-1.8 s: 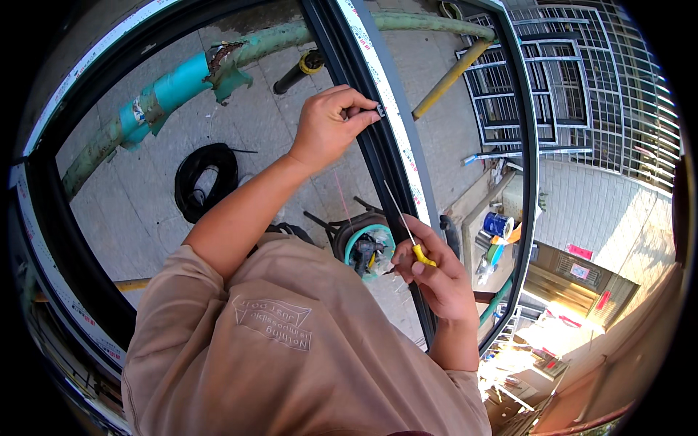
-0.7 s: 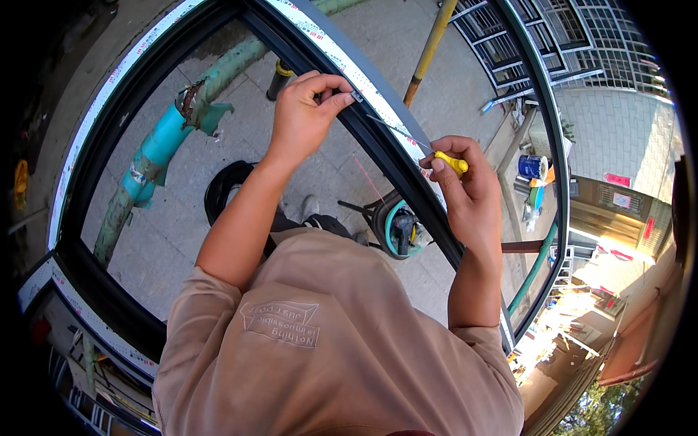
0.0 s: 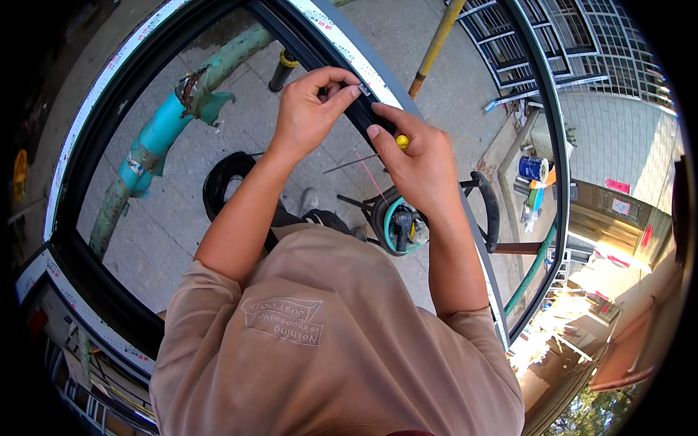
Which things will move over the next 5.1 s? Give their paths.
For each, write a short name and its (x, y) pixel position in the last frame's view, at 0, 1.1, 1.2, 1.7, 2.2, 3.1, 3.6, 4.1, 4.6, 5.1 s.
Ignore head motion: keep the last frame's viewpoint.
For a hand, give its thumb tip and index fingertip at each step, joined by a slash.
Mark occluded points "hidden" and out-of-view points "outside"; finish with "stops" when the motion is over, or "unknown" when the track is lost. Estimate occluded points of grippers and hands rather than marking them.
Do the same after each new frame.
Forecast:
yellow-handled screwdriver: (390, 147) (380, 150) (379, 150) (379, 154) (380, 152) (372, 159) (370, 162) (366, 170) (369, 173) (375, 176)
small grey metal clip: (364, 89) (363, 93) (361, 92) (362, 91) (360, 90) (357, 93) (355, 95) (351, 99) (353, 100) (357, 105)
right hand: (376, 132)/(383, 112) (352, 144)/(368, 113) (352, 144)/(368, 111) (349, 149)/(369, 110) (349, 149)/(366, 109) (345, 160)/(364, 110) (344, 163)/(363, 111) (340, 174)/(366, 107) (342, 178)/(366, 106) (353, 177)/(367, 111)

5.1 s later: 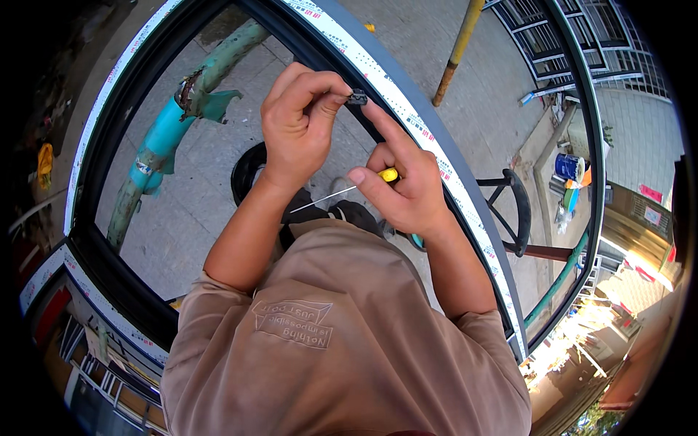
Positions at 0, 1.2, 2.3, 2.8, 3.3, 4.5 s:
yellow-handled screwdriver: (378, 179) (388, 205) (392, 227) (391, 226) (396, 225) (425, 218)
small grey metal clip: (357, 99) (383, 169) (376, 200) (377, 201) (379, 201) (366, 192)
left hand: (345, 89)/(345, 86) (390, 182)/(386, 156) (370, 201)/(374, 190) (368, 206)/(375, 190) (373, 209)/(379, 189) (357, 182)/(375, 188)
right hand: (354, 178)/(369, 105) (396, 176)/(384, 173) (386, 206)/(377, 200) (386, 205)/(380, 205) (388, 205)/(380, 201) (398, 201)/(400, 191)

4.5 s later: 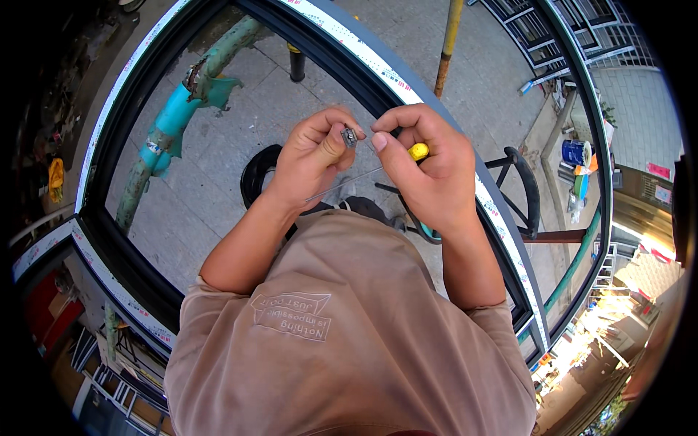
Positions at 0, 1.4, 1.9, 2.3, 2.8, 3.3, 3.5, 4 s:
yellow-handled screwdriver: (408, 156) (377, 163) (398, 151) (395, 178) (412, 197) (399, 220) (399, 226) (432, 247)
small grey metal clip: (349, 137) (348, 135) (352, 137) (368, 143) (393, 162) (392, 205) (394, 216) (429, 240)
left hand: (339, 127)/(358, 135) (337, 129)/(348, 144) (343, 136)/(356, 135) (366, 140)/(370, 133) (384, 154)/(400, 142) (419, 104)/(429, 83) (448, 95)/(455, 84) (434, 66)/(426, 57)
right hand: (378, 140)/(380, 132) (367, 139)/(358, 132) (367, 141)/(362, 129) (365, 162)/(383, 145) (386, 178)/(401, 167) (389, 215)/(398, 204) (391, 224)/(400, 213) (431, 247)/(430, 250)

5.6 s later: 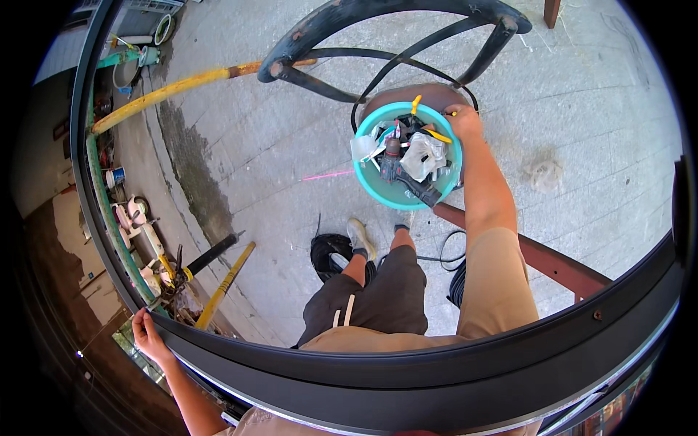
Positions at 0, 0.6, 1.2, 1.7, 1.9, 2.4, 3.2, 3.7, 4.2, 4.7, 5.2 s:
yellow-handled screwdriver: (453, 113) (444, 104) (390, 107) (393, 107) (398, 104) (395, 106) (383, 193) (258, 366) (130, 369) (131, 324) (134, 327)
small grey metal clip: hidden hidden hidden hidden hidden hidden hidden (253, 365) (142, 366) (138, 323) (141, 328)
left hand: (142, 314)/(142, 309) (144, 316)/(144, 311) (144, 314)/(144, 310) (143, 315)/(143, 311) (143, 314)/(143, 310) (143, 313)/(144, 309) (146, 317)/(143, 306) (159, 352)/(143, 339) (158, 367)/(149, 356) (161, 368)/(157, 351) (157, 354)/(155, 341)
right hand: (445, 118)/(449, 111) (419, 114)/(420, 111) (375, 131)/(377, 129) (376, 129)/(378, 129) (378, 127)/(380, 128) (380, 127)/(381, 128) (366, 190)/(371, 185) (256, 372)/(259, 367) (138, 369)/(137, 361) (131, 324)/(135, 319) (135, 328)/(139, 323)

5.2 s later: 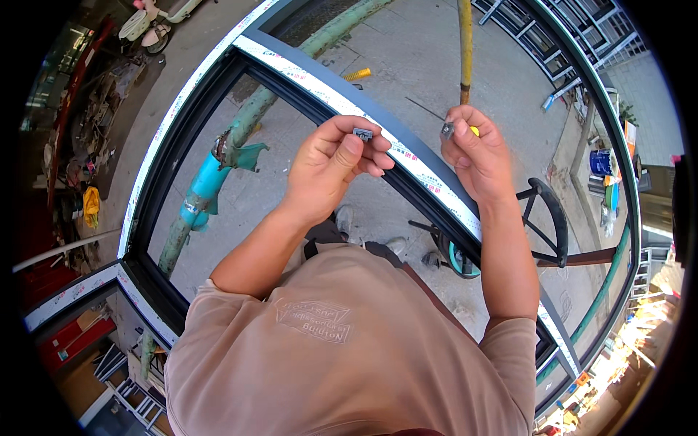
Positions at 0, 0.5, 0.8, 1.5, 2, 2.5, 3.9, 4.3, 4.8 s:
yellow-handled screwdriver: (469, 130) (476, 131) (468, 136) (470, 139) (473, 134) (472, 147) (472, 151) (472, 151) (469, 146)
small grey metal clip: (362, 134) (414, 142) (416, 135) (415, 140) (368, 147) (335, 152) (318, 148) (322, 142) (324, 142)
small grey metal clip: (447, 130) (457, 131) (454, 139) (449, 145) (387, 157) (361, 136) (342, 133) (349, 125) (351, 127)
left hand: (347, 137)/(374, 129) (445, 152)/(443, 124) (456, 158)/(451, 127) (446, 157)/(451, 136) (379, 155)/(390, 149) (358, 144)/(355, 133) (337, 138)/(338, 125) (343, 131)/(339, 123) (346, 131)/(341, 125)
right hand: (458, 123)/(447, 121) (468, 124)/(450, 124) (460, 131)/(437, 128) (460, 138)/(443, 133) (462, 134)/(449, 130) (482, 128)/(461, 120) (479, 132)/(456, 121) (478, 133)/(457, 123) (476, 139)/(455, 130)

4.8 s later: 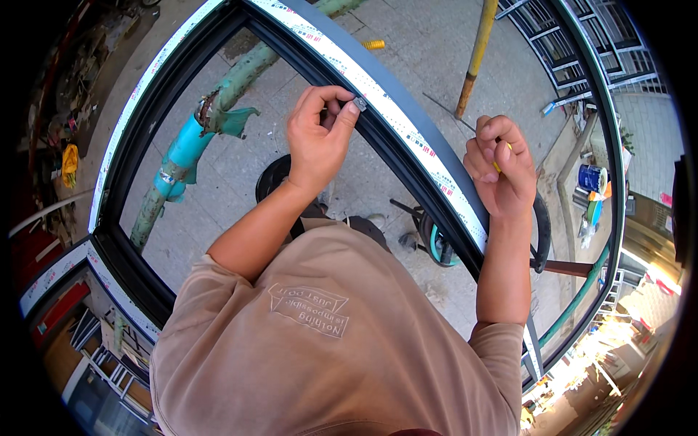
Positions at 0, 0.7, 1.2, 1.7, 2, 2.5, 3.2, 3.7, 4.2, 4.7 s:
yellow-handled screwdriver: (496, 155) (495, 153) (492, 150) (491, 147) (491, 143) (491, 142) (492, 141) (488, 137) (493, 154) (508, 97)
small grey metal clip: (360, 104) (362, 100) (362, 99) (363, 96) (364, 96) (361, 92) (366, 95) (366, 94) (372, 94) (377, 95)
left hand: (354, 107)/(349, 99) (359, 106)/(354, 98) (356, 103)/(351, 99) (357, 101)/(351, 100) (365, 109)/(354, 101) (367, 103)/(349, 92) (370, 104)/(355, 93) (370, 103)/(355, 94) (373, 102)/(359, 90) (379, 104)/(367, 95)
right hand: (506, 150)/(484, 134) (505, 154)/(482, 138) (499, 151)/(477, 136) (489, 144)/(470, 132) (484, 145)/(469, 131) (486, 146)/(474, 129) (485, 143)/(472, 125) (481, 145)/(473, 111) (487, 171)/(474, 120) (517, 150)/(515, 102)

